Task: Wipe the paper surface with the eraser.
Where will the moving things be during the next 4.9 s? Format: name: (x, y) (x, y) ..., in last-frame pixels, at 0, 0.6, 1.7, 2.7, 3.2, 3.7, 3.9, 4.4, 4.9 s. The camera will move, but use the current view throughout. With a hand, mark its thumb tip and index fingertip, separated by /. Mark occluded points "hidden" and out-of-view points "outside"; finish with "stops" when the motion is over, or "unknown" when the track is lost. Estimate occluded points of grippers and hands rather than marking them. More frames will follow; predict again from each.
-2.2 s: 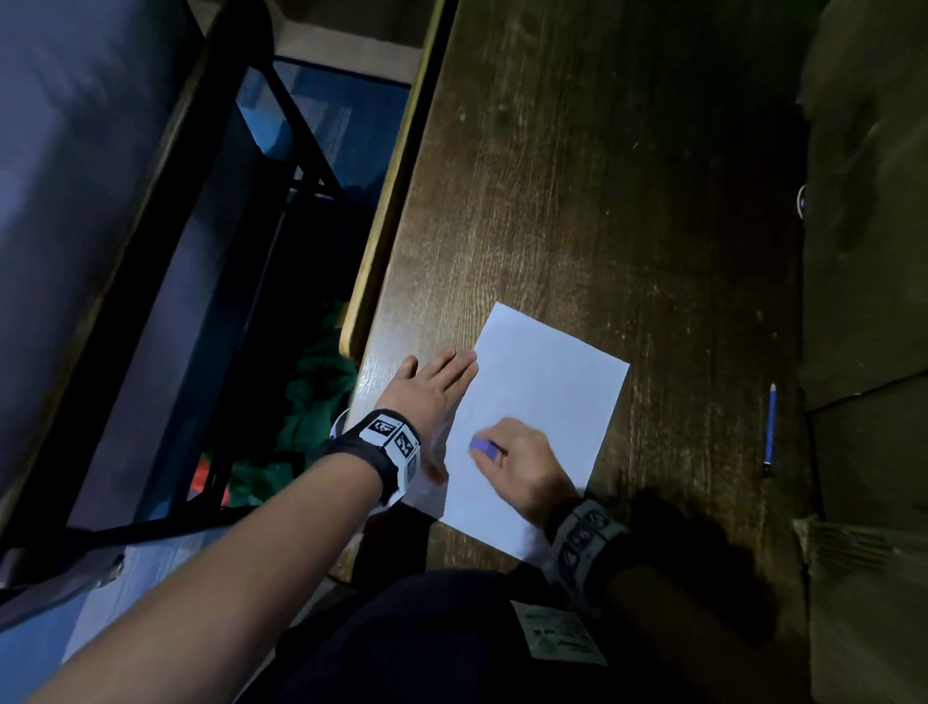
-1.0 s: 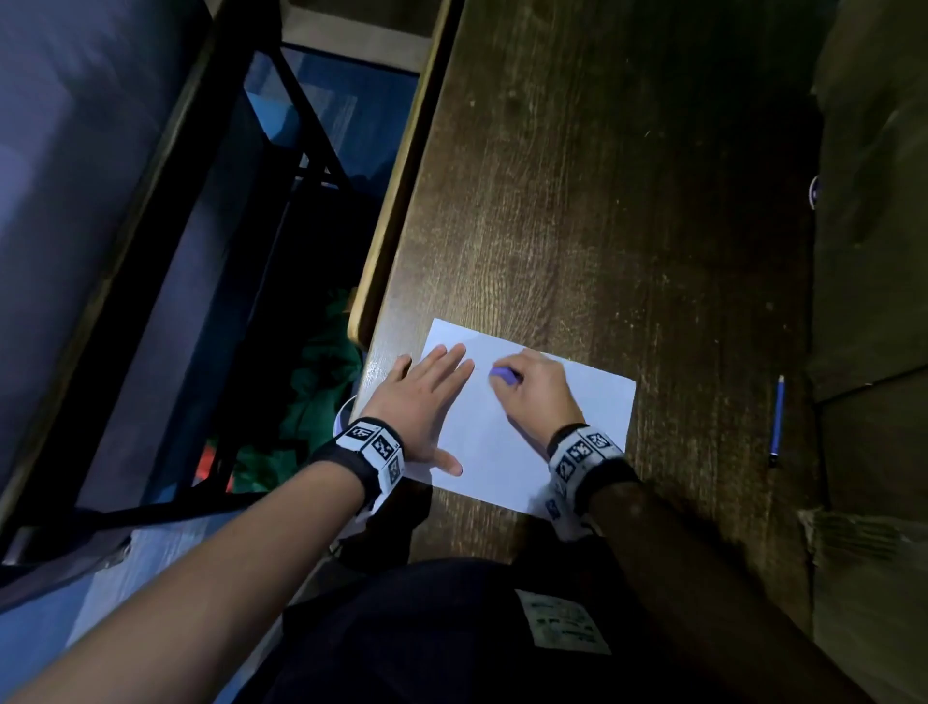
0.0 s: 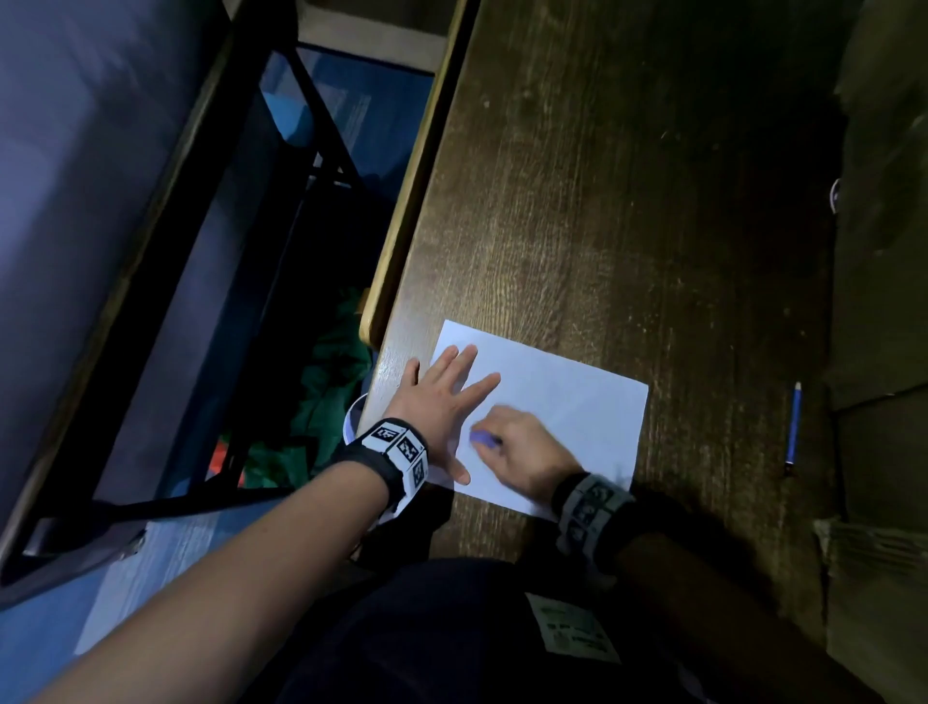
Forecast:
purple eraser: (483, 438) (526, 390) (572, 383) (529, 380) (467, 427) (477, 413) (525, 366) (497, 406) (465, 452)
left hand: (465, 479)/(492, 371) (466, 481)/(492, 369) (468, 480)/(494, 368) (471, 479)/(487, 360) (468, 478)/(476, 355) (471, 479)/(477, 355) (471, 478)/(477, 354) (469, 481)/(482, 361) (463, 466)/(485, 360)
right hand: (478, 439)/(478, 444) (520, 389)/(516, 390) (568, 384)/(564, 383) (518, 379)/(516, 377) (463, 428)/(459, 434) (470, 415)/(468, 419) (518, 366)/(518, 363) (490, 406)/(487, 409) (459, 453)/(454, 457)

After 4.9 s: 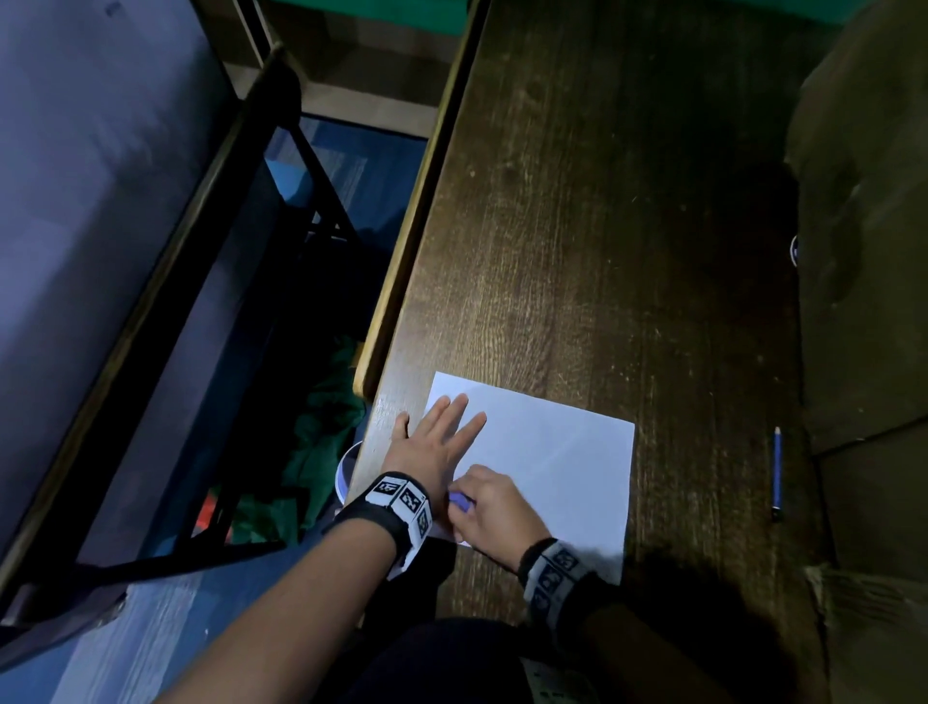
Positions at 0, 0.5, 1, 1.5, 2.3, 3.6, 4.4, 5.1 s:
purple eraser: (460, 501) (498, 488) (544, 455) (534, 435) (525, 419) (486, 427) (535, 423) (516, 435)
left hand: (458, 515)/(477, 408) (465, 538)/(478, 409) (468, 537)/(477, 410) (470, 515)/(462, 409) (476, 520)/(453, 402) (441, 521)/(458, 400) (441, 506)/(472, 404) (442, 518)/(483, 415)
right hand: (454, 501)/(449, 506) (492, 490)/(488, 492) (534, 458)/(530, 455) (523, 437)/(528, 431) (516, 423)/(516, 420) (478, 427)/(478, 423) (529, 422)/(527, 420) (509, 435)/(508, 434)

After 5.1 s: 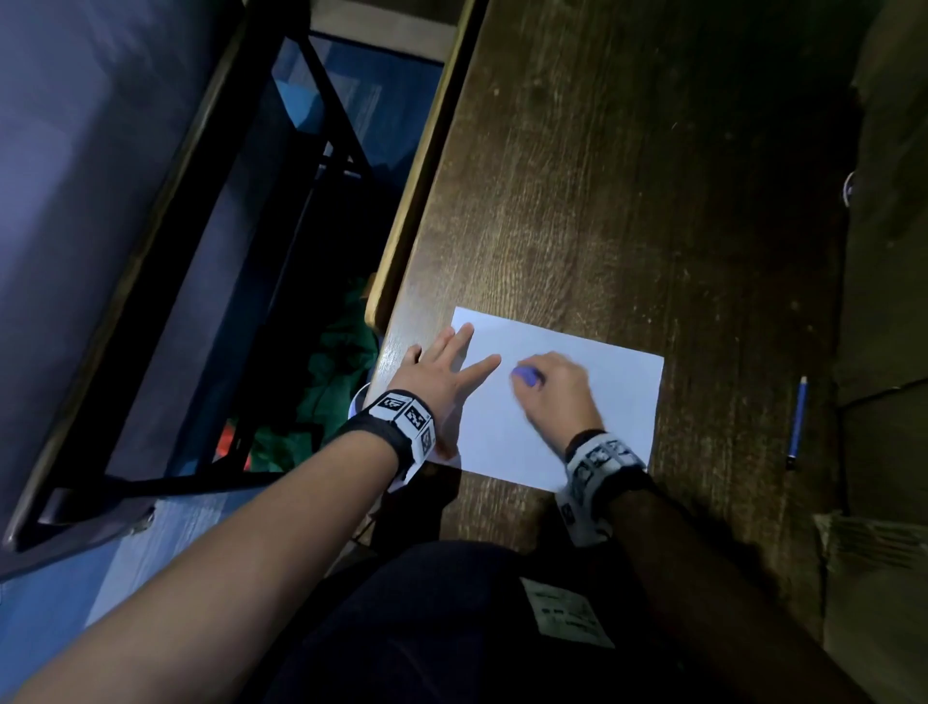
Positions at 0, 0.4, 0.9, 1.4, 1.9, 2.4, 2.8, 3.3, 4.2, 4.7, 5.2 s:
purple eraser: (526, 375) (521, 386) (557, 368) (538, 398) (586, 393) (486, 436) (492, 433) (553, 378) (543, 387) (503, 450) (513, 406)
white sheet of paper: (541, 402) (541, 402) (541, 402) (541, 402) (526, 409) (487, 403) stops
left hand: (449, 451)/(493, 353) (447, 452)/(493, 353) (447, 447)/(493, 352) (449, 448)/(494, 352) (445, 445)/(469, 354) (484, 469)/(487, 356) (481, 471)/(489, 356) (480, 478)/(505, 356) stops
right hand: (519, 374)/(518, 373) (517, 387)/(513, 388) (556, 367)/(551, 368) (532, 397)/(528, 399) (576, 391)/(577, 390) (480, 435)/(478, 439) (484, 435)/(481, 438) (548, 378)/(545, 377) (536, 387)/(534, 384) (498, 447)/(496, 446) (504, 408)/(501, 406)

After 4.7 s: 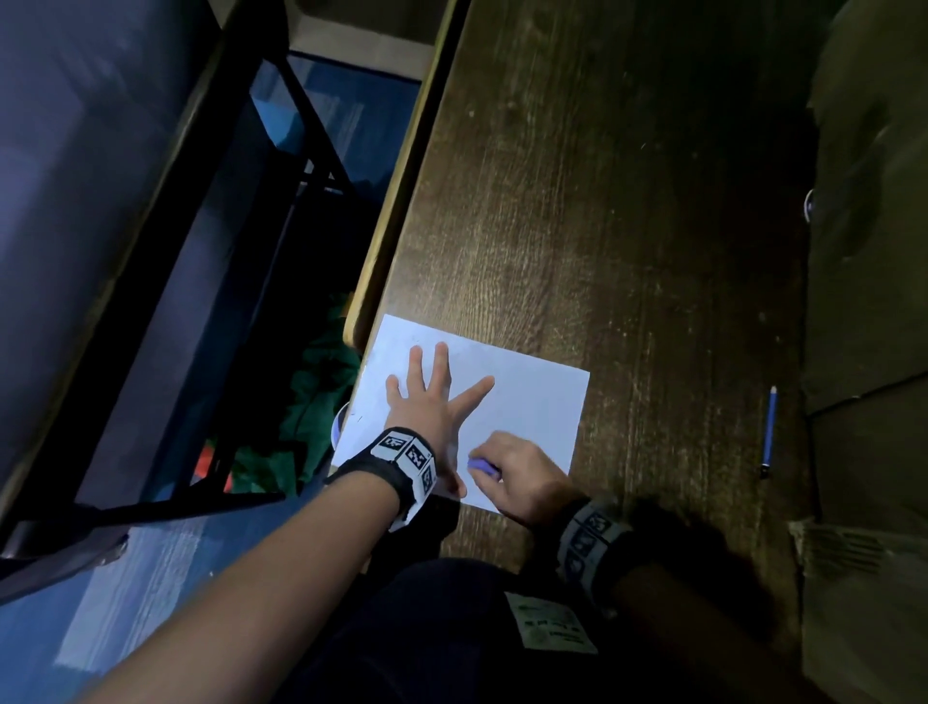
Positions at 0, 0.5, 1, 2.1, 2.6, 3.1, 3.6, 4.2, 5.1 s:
purple eraser: (483, 467) (492, 422) (538, 369) (491, 444) (541, 409) (549, 402) (488, 433) (543, 396) (515, 388)
white sheet of paper: (465, 420) (465, 420) (465, 420) (465, 420) (465, 420) (465, 420) (465, 420) (492, 421) (490, 416)
left hand: (462, 496)/(486, 371) (462, 493)/(485, 372) (460, 497)/(485, 372) (463, 490)/(487, 368) (463, 496)/(488, 369) (463, 496)/(488, 367) (463, 489)/(489, 366) (434, 467)/(451, 385) (443, 484)/(439, 366)
right hand: (477, 464)/(476, 463) (483, 425)/(480, 423) (533, 369)/(527, 368) (483, 443)/(478, 445) (534, 408)/(532, 405) (542, 402)/(542, 396) (481, 433)/(479, 434) (539, 397)/(535, 396) (509, 388)/(506, 382)

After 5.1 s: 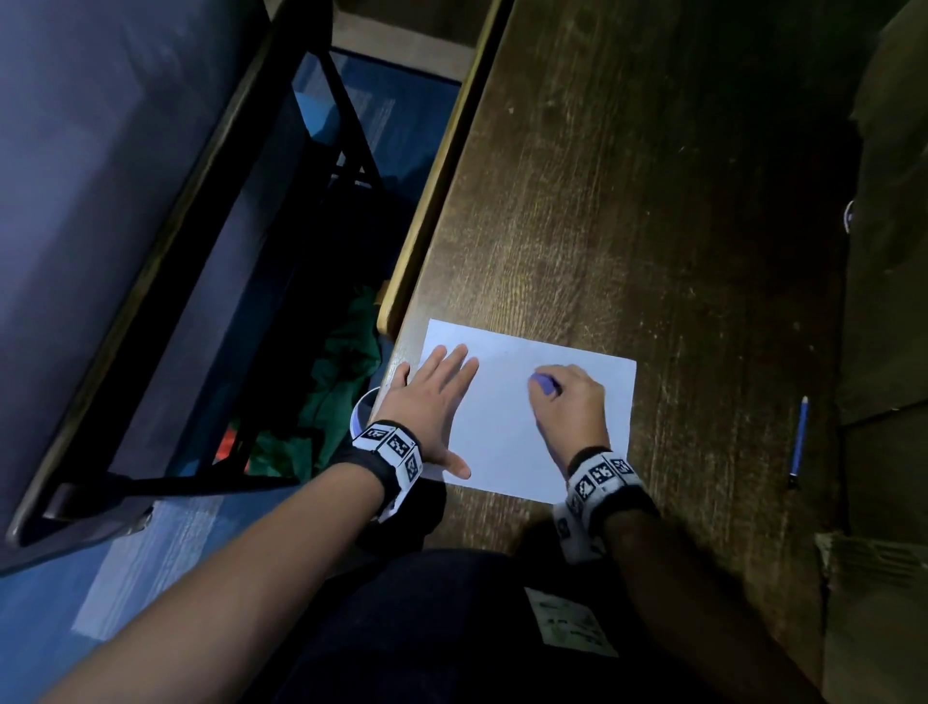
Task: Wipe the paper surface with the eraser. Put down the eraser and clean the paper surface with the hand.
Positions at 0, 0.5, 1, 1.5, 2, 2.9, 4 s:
purple eraser: (544, 383) (498, 405) (468, 435) (507, 375) (505, 364) (489, 413) (669, 398)
white sheet of paper: (519, 411) (519, 411) (519, 411) (519, 411) (519, 411) (519, 411) (496, 449)
left hand: (469, 474)/(469, 358) (474, 470)/(469, 355) (472, 475)/(467, 357) (472, 479)/(468, 359) (474, 475)/(465, 353) (473, 475)/(464, 352) (440, 503)/(444, 381)
right hand: (538, 382)/(535, 377) (490, 406)/(487, 399) (463, 434)/(458, 437) (499, 373)/(496, 372) (498, 361)/(496, 357) (482, 413)/(478, 409) (572, 445)/(594, 431)

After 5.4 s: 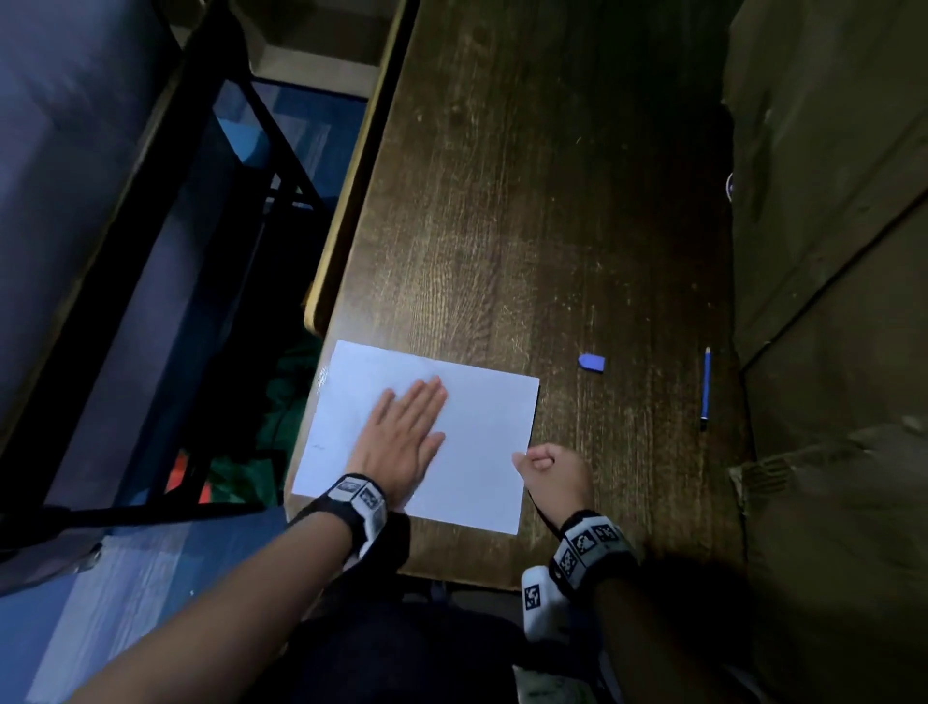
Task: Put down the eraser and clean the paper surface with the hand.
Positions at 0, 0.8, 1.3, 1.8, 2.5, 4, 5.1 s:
left hand: (435, 435)/(433, 394) (504, 420)/(496, 374) (497, 425)/(491, 376) (493, 445)/(500, 399) (479, 391)/(480, 348) (382, 454)/(405, 413) (430, 464)/(459, 421)

